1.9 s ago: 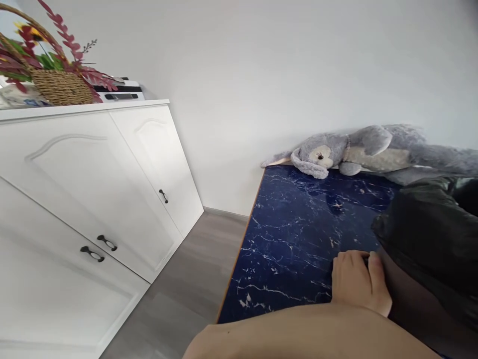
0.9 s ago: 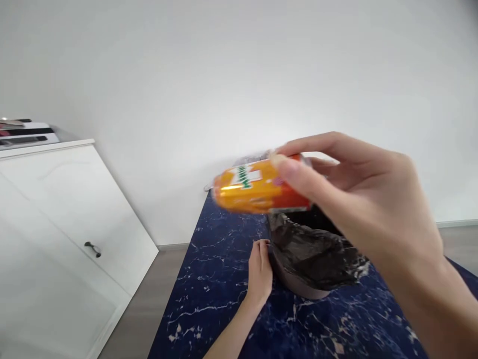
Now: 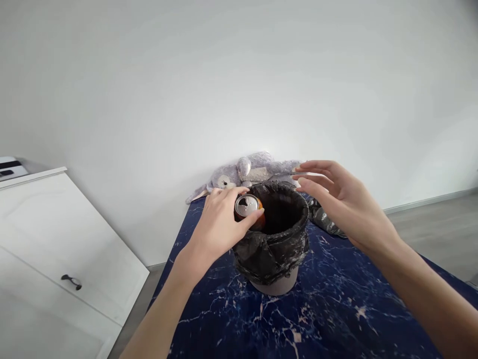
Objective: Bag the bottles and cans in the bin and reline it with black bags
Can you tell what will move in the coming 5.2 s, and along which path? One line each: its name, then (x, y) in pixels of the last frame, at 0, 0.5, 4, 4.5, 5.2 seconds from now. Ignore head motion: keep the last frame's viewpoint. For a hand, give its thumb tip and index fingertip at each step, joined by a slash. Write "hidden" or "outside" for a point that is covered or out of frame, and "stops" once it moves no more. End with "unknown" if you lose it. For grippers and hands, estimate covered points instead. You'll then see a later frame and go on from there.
orange soda can: hidden hidden (240, 200) (269, 216) (269, 216)
left hand: (263, 209)/(251, 189) (180, 268)/(181, 258) (239, 211)/(221, 182) (231, 175)/(224, 170) (227, 195)/(231, 208)
right hand: (298, 177)/(299, 171) (315, 282)/(301, 286) unknown

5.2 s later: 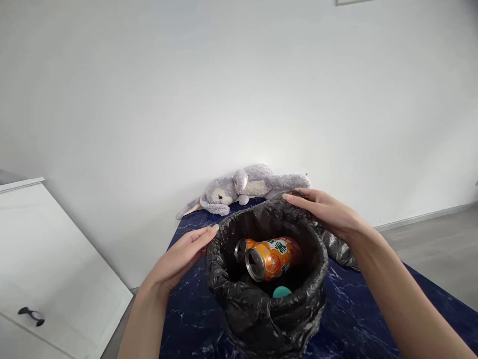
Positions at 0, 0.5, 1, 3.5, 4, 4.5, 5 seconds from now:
black bin bag: (267, 279) (273, 269) (271, 273) (252, 250) (254, 243) (259, 244) (255, 238)
left hand: (220, 227)/(225, 243) (217, 216)/(215, 229) (223, 235)/(203, 272) (131, 221)/(121, 210) (201, 235)/(210, 222) (215, 222)/(217, 216) (184, 216)/(202, 204)
right hand: (283, 194)/(279, 197) (296, 181)/(282, 175) (292, 203)/(313, 212) (322, 174)/(327, 170) (304, 189)/(307, 200) unknown

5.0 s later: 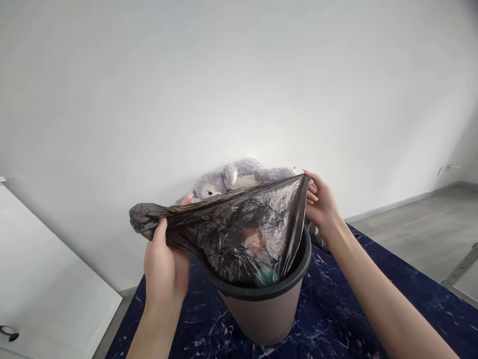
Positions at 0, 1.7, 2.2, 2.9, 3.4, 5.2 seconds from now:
black bin bag: (243, 231) (233, 261) (219, 270) (247, 252) (246, 246) (236, 255)
left hand: (168, 213)/(187, 200) (188, 228)/(194, 266) (167, 236)/(185, 273) (187, 241)/(202, 268) (196, 240)/(217, 273) (234, 295)/(188, 226)
right hand: (303, 172)/(317, 189) (217, 221)/(221, 202) (207, 265)/(210, 243) (280, 221)/(268, 209) (261, 184)/(254, 193) (202, 209)/(201, 253)

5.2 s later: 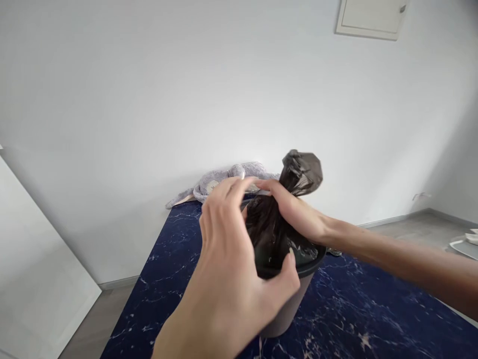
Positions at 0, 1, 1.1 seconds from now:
black bin bag: (280, 221) (288, 239) (294, 237)
left hand: (282, 248)/(259, 187) (261, 230)/(271, 237) (275, 232)/(277, 232)
right hand: (253, 183)/(245, 220) (280, 208)/(273, 232) (279, 198)/(273, 224)

